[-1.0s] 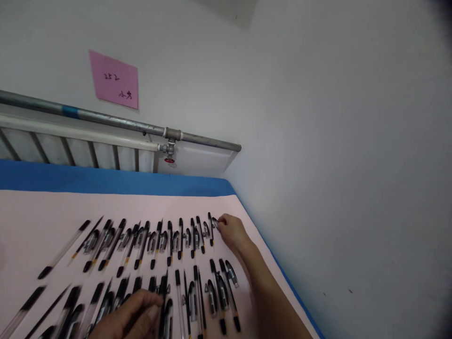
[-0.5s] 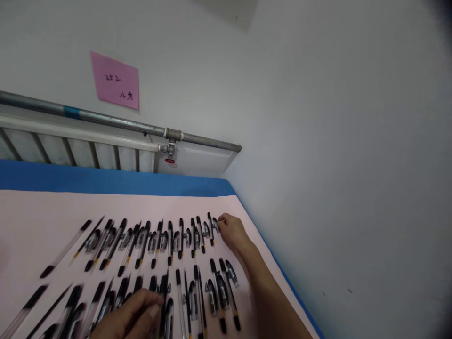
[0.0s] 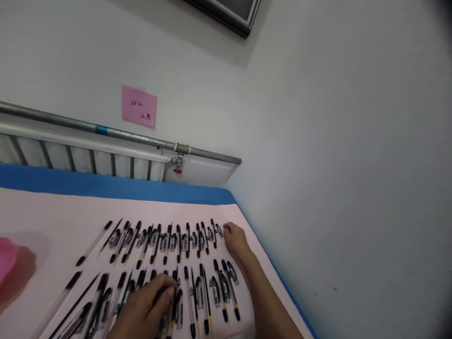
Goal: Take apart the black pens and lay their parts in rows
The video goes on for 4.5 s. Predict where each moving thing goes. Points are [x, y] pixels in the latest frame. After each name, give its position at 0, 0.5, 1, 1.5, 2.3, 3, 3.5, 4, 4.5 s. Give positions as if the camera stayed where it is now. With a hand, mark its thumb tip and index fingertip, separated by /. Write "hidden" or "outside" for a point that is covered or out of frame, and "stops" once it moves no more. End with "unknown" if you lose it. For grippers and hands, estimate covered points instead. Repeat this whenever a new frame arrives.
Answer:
clear pen barrel with black ends: hidden outside outside [29, 297] [179, 283] [166, 284] [174, 295] stops
left hand: [175, 286]/[174, 297] [113, 269]/[129, 262] outside unknown
right hand: [227, 230]/[221, 228] [180, 265]/[179, 263] [192, 269]/[186, 270] [187, 272]/[181, 274] [189, 258]/[178, 271] [199, 256]/[198, 258] [178, 270]/[178, 280] [179, 268]/[180, 276] [177, 269]/[174, 275]

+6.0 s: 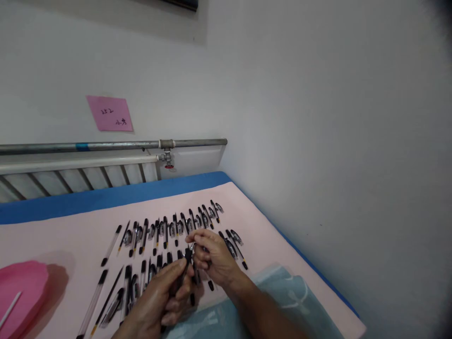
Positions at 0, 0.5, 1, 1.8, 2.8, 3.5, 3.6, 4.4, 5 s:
clear pen barrel with black ends: [187, 259] [186, 257] [188, 274] [190, 271] [195, 288] [243, 242] [250, 245] [242, 239] [242, 241]
thin black ink refill: hidden hidden [200, 247] [251, 228] [213, 286] [258, 240] [259, 239] [245, 237] [245, 240]
left hand: [187, 258]/[192, 273] [192, 258]/[185, 275] [191, 260]/[197, 278] [193, 264]/[193, 284] [204, 267]/[205, 279] [198, 260]/[201, 266] [199, 261]/[201, 266] [196, 261]/[201, 267] [195, 261]/[200, 267]
right hand: [195, 237]/[192, 236] [186, 242]/[190, 248] [212, 219]/[210, 221] [249, 207]/[250, 209] [198, 251]/[198, 255] [244, 221]/[245, 222] [246, 221]/[247, 222] [237, 219]/[235, 222] [245, 222]/[243, 225]

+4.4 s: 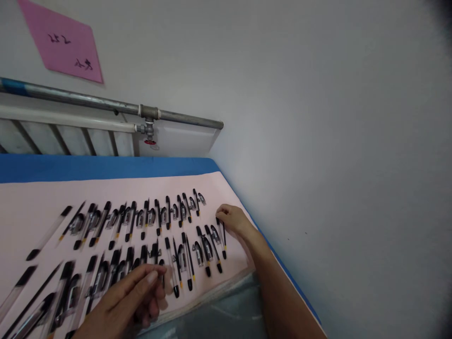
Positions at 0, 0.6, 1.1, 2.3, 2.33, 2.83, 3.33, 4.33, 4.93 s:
right hand: [219, 215]/[217, 217] [227, 218]/[224, 221] [231, 218]/[227, 219] [226, 239]/[220, 225] [226, 239]/[220, 224] [230, 223]/[225, 216] outside outside/[238, 308] outside/[238, 310]

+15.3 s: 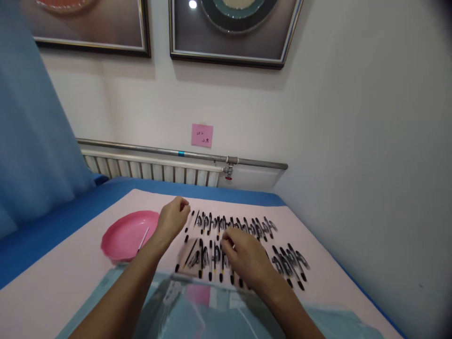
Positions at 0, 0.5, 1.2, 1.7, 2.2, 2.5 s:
clear pen barrel with black ends: [190, 221] [190, 221] [189, 219] [193, 219] [208, 216] [209, 213]
thin black ink refill: [196, 219] [196, 219] [196, 219] [199, 218] [213, 214] [230, 199]
left hand: [186, 206]/[189, 207] [192, 214]/[191, 215] [192, 217]/[192, 220] [194, 221]/[195, 222] [213, 220]/[209, 226] [211, 211]/[213, 217]
right hand: [227, 239]/[226, 246] [220, 208]/[217, 212] [222, 207]/[221, 212] [222, 208]/[220, 213] [216, 202]/[215, 207] [238, 189]/[235, 194]

